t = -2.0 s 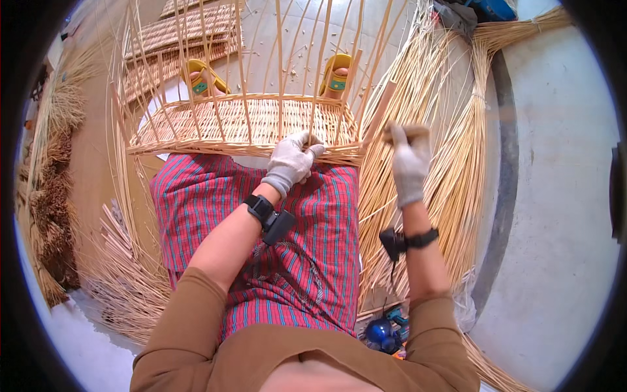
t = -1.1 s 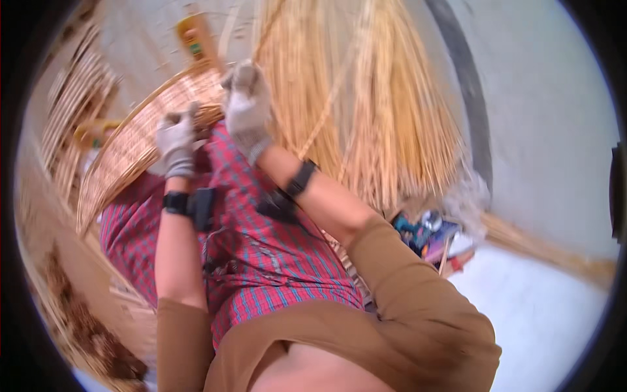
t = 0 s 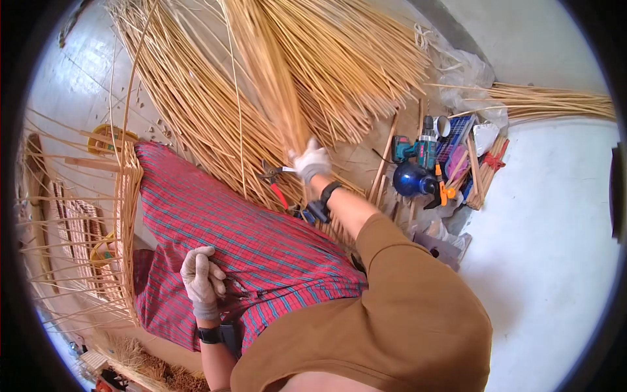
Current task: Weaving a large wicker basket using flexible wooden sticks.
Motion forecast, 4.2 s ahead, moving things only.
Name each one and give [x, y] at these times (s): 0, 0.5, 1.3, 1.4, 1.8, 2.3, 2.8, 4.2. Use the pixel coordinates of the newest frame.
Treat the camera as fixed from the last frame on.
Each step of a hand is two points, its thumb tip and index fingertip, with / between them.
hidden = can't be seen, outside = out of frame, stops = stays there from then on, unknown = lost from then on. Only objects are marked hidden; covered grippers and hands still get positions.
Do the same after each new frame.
large tied bundle of wicker rods: [318, 54] [320, 60] [306, 49] [306, 49] [310, 47] [301, 51] [306, 58] [303, 63]
left hand: [198, 253]/[210, 250] [194, 254]/[206, 252] [152, 360]/[150, 352] [152, 353]/[149, 346] [149, 318]/[146, 309] [158, 305]/[157, 296] [161, 283]/[161, 274] [221, 261]/[235, 262]
right hand: [291, 153]/[316, 139] [320, 147]/[329, 133] [379, 99]/[400, 84] [372, 105]/[394, 87] [256, 175]/[278, 135] [259, 169]/[273, 136] [336, 145]/[351, 114] [357, 76]/[362, 70]

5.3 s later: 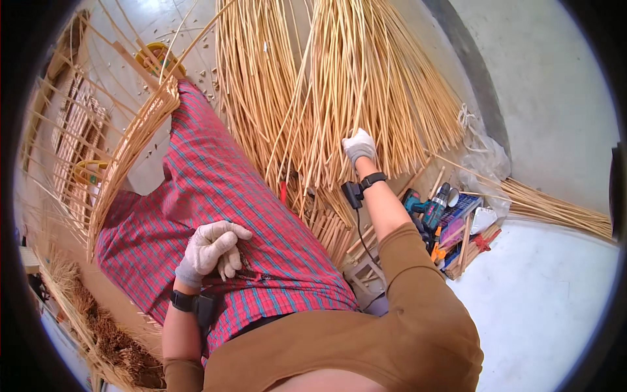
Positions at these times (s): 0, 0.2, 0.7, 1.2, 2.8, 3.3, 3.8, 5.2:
partly woven wicker basket: [125, 157] [125, 157] [125, 157] [125, 157] [125, 157] [125, 157] [125, 157] [129, 178]
small bunch of wicker rods: [360, 83] [370, 81] [362, 92] [347, 83] [338, 176] [230, 195] [270, 112] [231, 279]
left hand: [230, 233]/[245, 238] [228, 233]/[243, 237] [227, 230]/[243, 235] [228, 231]/[245, 235] [301, 240]/[316, 215] [203, 343]/[205, 332] [146, 331]/[144, 325] [148, 182]/[142, 172]
right hand: [346, 138]/[351, 135] [353, 132]/[355, 129] [333, 147]/[331, 146] [334, 144]/[338, 143] [333, 255]/[283, 269] [253, 228]/[223, 229] outside/[229, 390] [181, 78]/[181, 77]

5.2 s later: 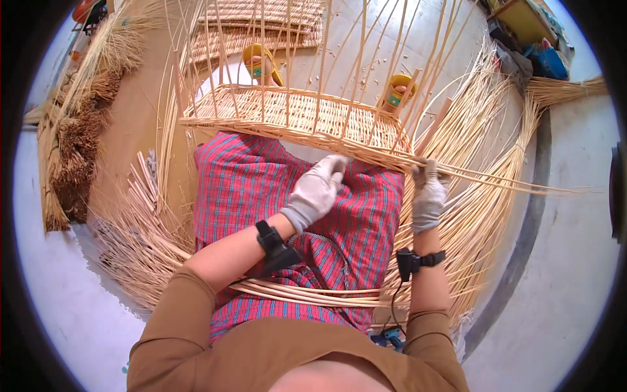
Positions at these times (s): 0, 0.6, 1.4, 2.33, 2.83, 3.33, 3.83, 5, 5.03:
partly woven wicker basket: [299, 122] [301, 121] [301, 121] [299, 120] [303, 118] [307, 93] [309, 92] [315, 113] [319, 113]
single wicker weaving strand: [470, 175] [418, 105] [489, 172] [430, 100] [481, 124] [481, 124] [481, 124] hidden hidden
left hand: [341, 171]/[341, 156] [355, 141]/[350, 140] [362, 134]/[349, 137] [394, 143]/[388, 145] [356, 138]/[356, 107] [317, 104]/[316, 66] [317, 94]/[324, 60] [308, 196]/[324, 163] [305, 215]/[326, 186]
right hand: [433, 163]/[431, 160] [401, 117]/[409, 108] [455, 170]/[432, 165] [436, 76]/[460, 46] [400, 175]/[409, 146] [338, 121]/[365, 84] [332, 102]/[359, 84] [402, 309]/[388, 312] [393, 326]/[379, 330]

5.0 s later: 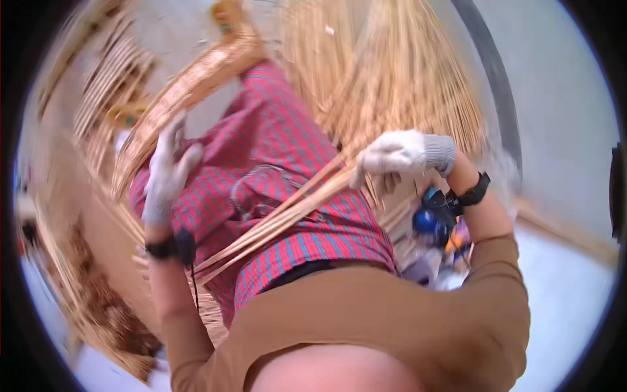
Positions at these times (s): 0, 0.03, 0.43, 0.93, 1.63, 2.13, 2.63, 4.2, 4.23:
small bunch of wicker rods: [309, 201] [309, 201] [326, 145] [305, 110] [302, 120] [304, 121] [311, 180] [277, 232] [277, 232]
left hand: [201, 155]/[188, 123] [209, 170]/[203, 135] [253, 235]/[245, 202] [234, 253]/[233, 234] [240, 246]/[237, 227] [242, 245]/[239, 226] [245, 275]/[241, 254] [75, 177]/[79, 172] [76, 177]/[79, 172]
right hand: [364, 163]/[364, 178] [379, 188]/[379, 203] [332, 177]/[329, 169] [347, 171]/[344, 165] [332, 201]/[330, 199] [348, 210]/[348, 206] [332, 196]/[333, 192] outside outside

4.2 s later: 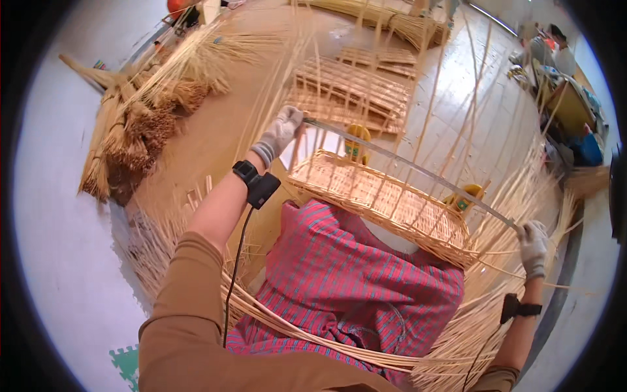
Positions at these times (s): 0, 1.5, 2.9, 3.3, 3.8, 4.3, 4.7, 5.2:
tape measure: [416, 167] [413, 169] [423, 157] [421, 155] [429, 156] [417, 167] [420, 169] [396, 263]
left hand: [294, 111]/[297, 112] [278, 110]/[284, 105] [314, 117]/[325, 109] [311, 117]/[326, 109] [318, 115]/[330, 107] [305, 113]/[312, 102] [273, 110]/[294, 100] [393, 174]/[417, 160]
right hand: [517, 224]/[522, 226] [507, 222]/[505, 216] [528, 232]/[527, 224] [530, 235]/[528, 227] [531, 234]/[529, 227] [516, 230]/[516, 227] [509, 224]/[506, 219] [410, 306]/[416, 281]

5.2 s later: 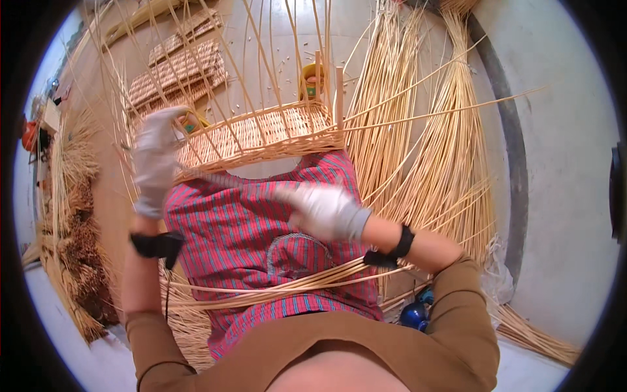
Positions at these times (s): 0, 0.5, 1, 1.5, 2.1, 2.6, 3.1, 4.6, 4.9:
partly woven wicker basket: [257, 139] [239, 143] [238, 146] [239, 146] [236, 148] [255, 149] [246, 151] [259, 139] [256, 137]
tape measure: [265, 192] [276, 246] stops
single wicker weaving strand: [411, 88] [400, 100] [415, 105] [205, 163] [310, 61] hidden hidden hidden hidden
left hand: [175, 138]/[180, 111] [327, 140]/[323, 106] [322, 137]/[328, 107] [293, 124]/[295, 112] [326, 65]/[313, 60] [131, 137]/[130, 130] [126, 184]/[151, 185] [140, 164]/[154, 173] [143, 164]/[147, 164]
right hand: [296, 223]/[283, 196] [380, 116]/[385, 101] [370, 136]/[370, 130] [318, 110]/[333, 112] [316, 120]/[334, 119] [341, 117]/[354, 121] [364, 111]/[378, 117] [235, 173]/[219, 154] [239, 213]/[231, 198]

